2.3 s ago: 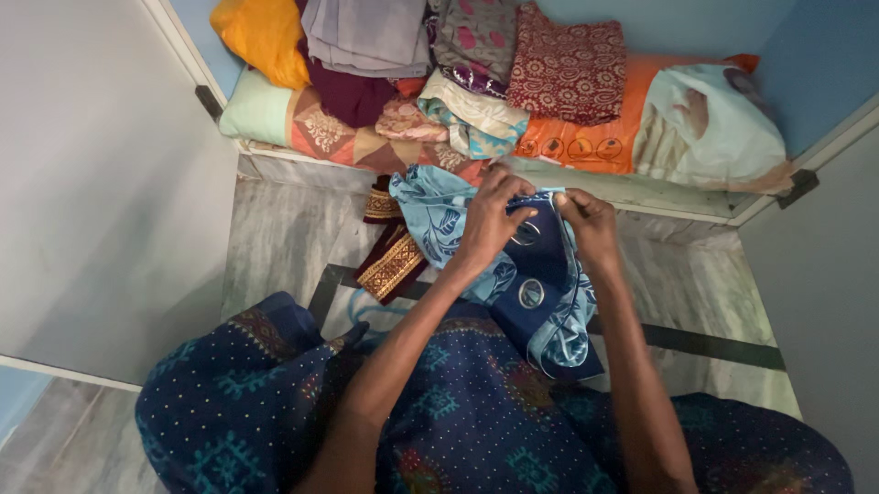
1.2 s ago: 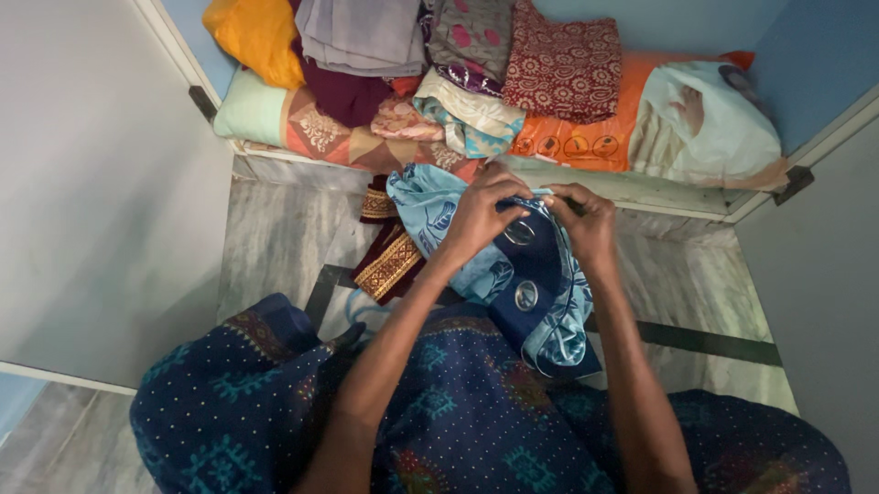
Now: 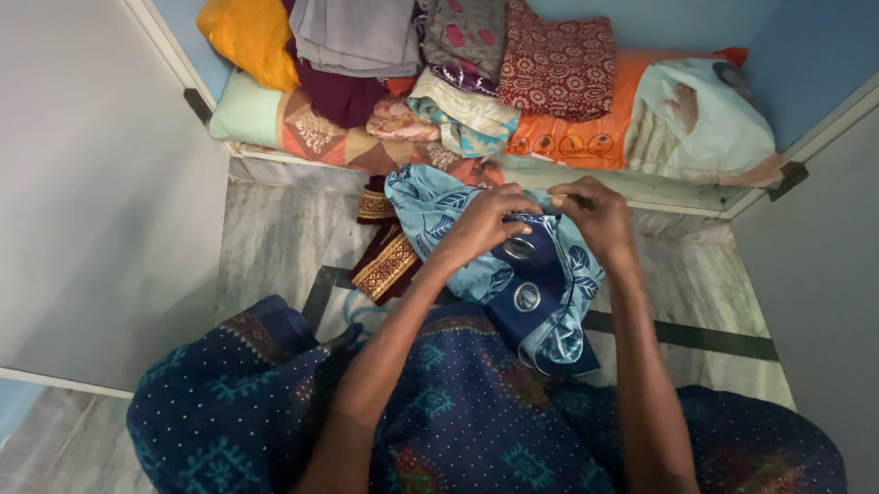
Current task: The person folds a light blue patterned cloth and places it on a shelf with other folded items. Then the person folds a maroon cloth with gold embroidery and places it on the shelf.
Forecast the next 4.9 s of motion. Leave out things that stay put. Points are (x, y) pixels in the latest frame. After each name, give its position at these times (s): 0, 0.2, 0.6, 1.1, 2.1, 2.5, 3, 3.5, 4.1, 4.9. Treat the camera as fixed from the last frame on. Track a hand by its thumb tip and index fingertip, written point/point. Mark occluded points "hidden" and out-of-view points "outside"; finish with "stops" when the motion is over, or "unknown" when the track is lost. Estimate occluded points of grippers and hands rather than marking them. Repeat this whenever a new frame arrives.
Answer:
light blue leaf-patterned curtain with navy eyelet band: (505, 270) (506, 271) (504, 270) (503, 270) (535, 251) (595, 246) (629, 240) (629, 245) (666, 288) (604, 269)
left hand: (530, 232)/(539, 214) (527, 230)/(535, 212) (526, 226)/(534, 197) (519, 213)/(522, 197) (504, 215)/(509, 191) (470, 249)/(470, 236) (477, 265)/(491, 234) (460, 241)/(437, 214) (493, 280)/(470, 273) (258, 137)/(243, 125)
right hand: (556, 202)/(556, 192) (548, 210)/(541, 197) (545, 212)/(541, 189) (528, 221)/(538, 176) (607, 187)/(617, 181) (750, 178)/(761, 178) (861, 208)/(839, 183) (872, 215)/(834, 186) outside/(854, 195) outside/(859, 173)

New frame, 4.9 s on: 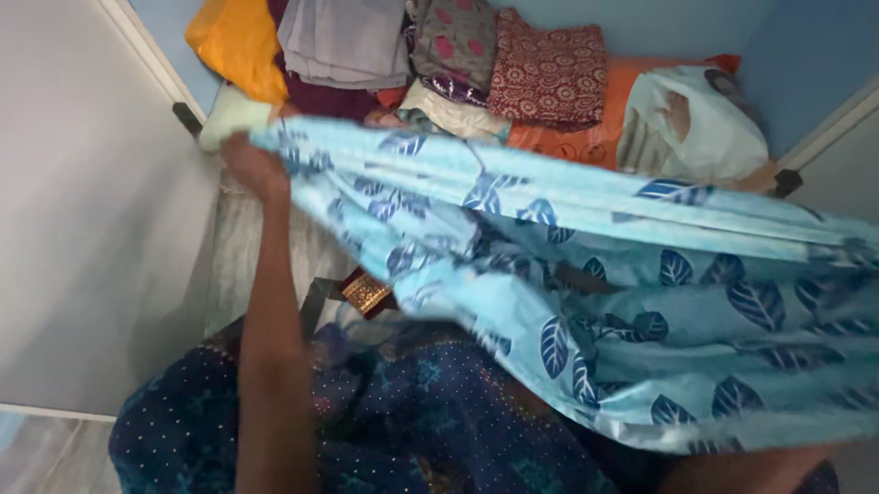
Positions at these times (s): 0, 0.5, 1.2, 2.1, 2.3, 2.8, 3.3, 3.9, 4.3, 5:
light blue leaf-patterned curtain with navy eyelet band: (591, 274) (571, 269) (585, 259) (580, 279) (573, 293) (569, 270) (572, 272) (587, 282) (576, 284) (589, 285)
left hand: (253, 139)/(239, 127) (355, 223)/(359, 204) (494, 213)/(503, 185) (555, 295)/(561, 253) (576, 276)/(571, 241) (594, 309)/(584, 299) (580, 308)/(579, 307) (602, 279)/(582, 250) (559, 267)/(566, 249) (575, 308)/(582, 302)
right hand: (862, 205)/(837, 184) outside (878, 120)/(865, 106) (856, 190)/(863, 175) (797, 181)/(808, 172) (816, 175)/(807, 188) (868, 180)/(854, 188) (836, 190)/(821, 195) (856, 196)/(836, 195) outside/(869, 187)

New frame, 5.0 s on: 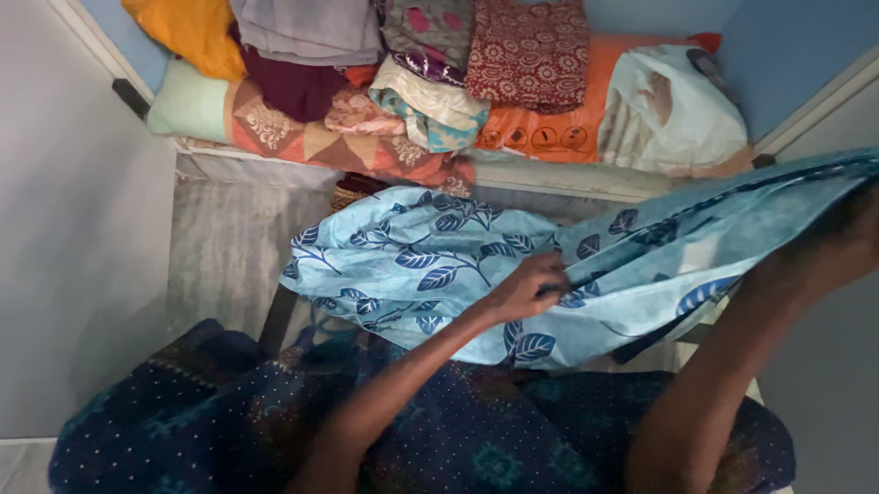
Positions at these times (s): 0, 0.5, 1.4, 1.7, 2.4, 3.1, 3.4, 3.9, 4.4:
light blue leaf-patterned curtain with navy eyelet band: (570, 274) (574, 276) (561, 253) (543, 254) (495, 270) (477, 276) (478, 264) (500, 250) (502, 248)
left hand: (556, 296)/(563, 290) (559, 313)/(562, 303) (465, 198)/(462, 180) (455, 200)/(455, 186) (501, 218)/(500, 205) (503, 213)/(498, 194) (500, 205)/(491, 177) (466, 206)/(474, 186) (486, 215)/(490, 208)
right hand: (874, 184)/(851, 171) outside/(874, 176) outside/(864, 203) (802, 187)/(814, 182) (539, 206)/(514, 181) (500, 223)/(499, 195) (542, 206)/(538, 182) (591, 192)/(585, 167) (604, 185)/(603, 161)

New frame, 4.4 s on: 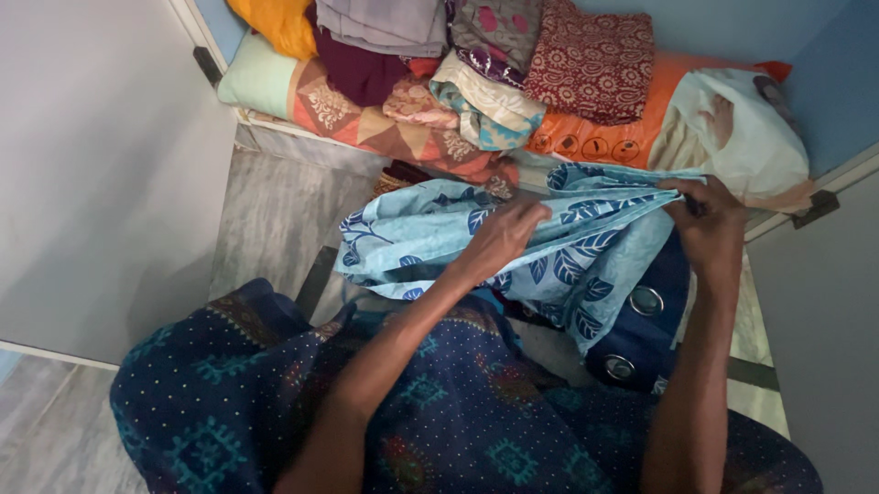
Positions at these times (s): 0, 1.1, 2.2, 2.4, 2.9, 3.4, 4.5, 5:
light blue leaf-patterned curtain with navy eyelet band: (549, 258) (551, 259) (552, 255) (560, 249) (559, 252) (575, 256) (585, 258) (571, 257)
left hand: (537, 224)/(542, 217) (543, 230)/(546, 219) (520, 211)/(530, 199) (525, 218)/(532, 217) (515, 216)/(522, 206) (560, 264)/(556, 255) (565, 267)/(564, 255) (538, 221)/(540, 202)
right hand: (662, 207)/(664, 183) (655, 207)/(656, 185) (670, 205)/(672, 187) (682, 202)/(687, 183) (679, 205)/(680, 186) (690, 199)/(692, 180) (701, 203)/(707, 181) (696, 201)/(701, 184)

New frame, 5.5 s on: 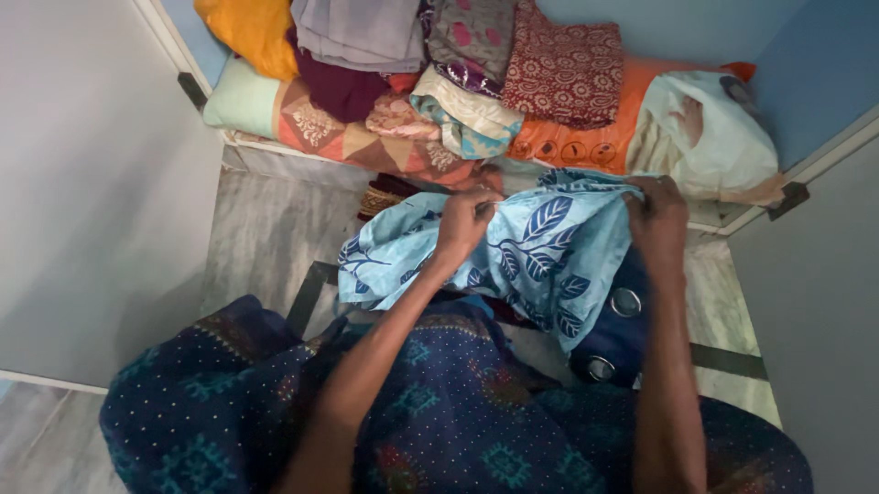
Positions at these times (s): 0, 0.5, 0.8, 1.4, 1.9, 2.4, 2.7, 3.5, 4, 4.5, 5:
light blue leaf-patterned curtain with navy eyelet band: (529, 261) (509, 276) (510, 275) (514, 278) (514, 280) (517, 260) (543, 258) (563, 250) (605, 249) (617, 256) (618, 258)
left hand: (493, 207)/(500, 197) (504, 214)/(503, 209) (515, 216)/(511, 199) (521, 214)/(521, 198) (522, 212)/(524, 195) (521, 201)/(511, 191) (554, 242)/(534, 204) (516, 236)/(522, 225) (461, 207)/(466, 183) (516, 275)/(519, 267) (524, 303)/(523, 304)
right hand: (627, 198)/(628, 181) (523, 240)/(509, 195) (528, 242)/(518, 203) (531, 233)/(527, 201) (532, 231)/(527, 202) (579, 206)/(582, 189) (606, 200)/(609, 181) (658, 191)/(662, 170) (759, 211)/(767, 191) (730, 204)/(734, 181) (733, 202)/(739, 185)

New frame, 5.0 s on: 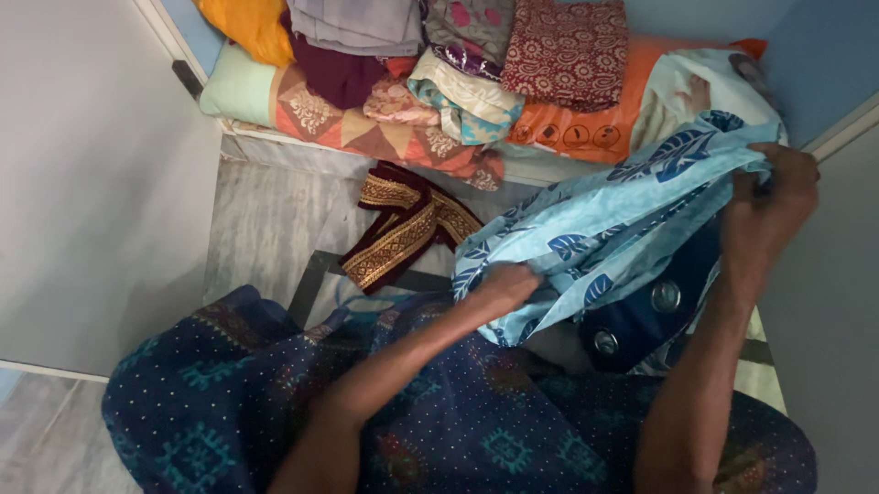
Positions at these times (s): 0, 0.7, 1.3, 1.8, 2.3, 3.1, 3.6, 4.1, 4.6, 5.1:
light blue leaf-patterned curtain with navy eyelet band: (625, 240) (653, 234) (694, 253) (694, 254) (689, 256) (676, 272) (671, 268) (623, 203) (502, 223) (429, 250)
left hand: (529, 287)/(528, 287) (499, 257)/(524, 235) (500, 235)/(511, 237) (514, 245)/(489, 238) (499, 233)/(500, 224) (519, 399)/(513, 375) (482, 267)/(492, 250) (358, 61)/(359, 49) (250, 98)/(252, 105) (283, 119)/(257, 98)
right hand: (746, 180)/(753, 163) (792, 187)/(803, 171) (877, 213)/(861, 197) unknown

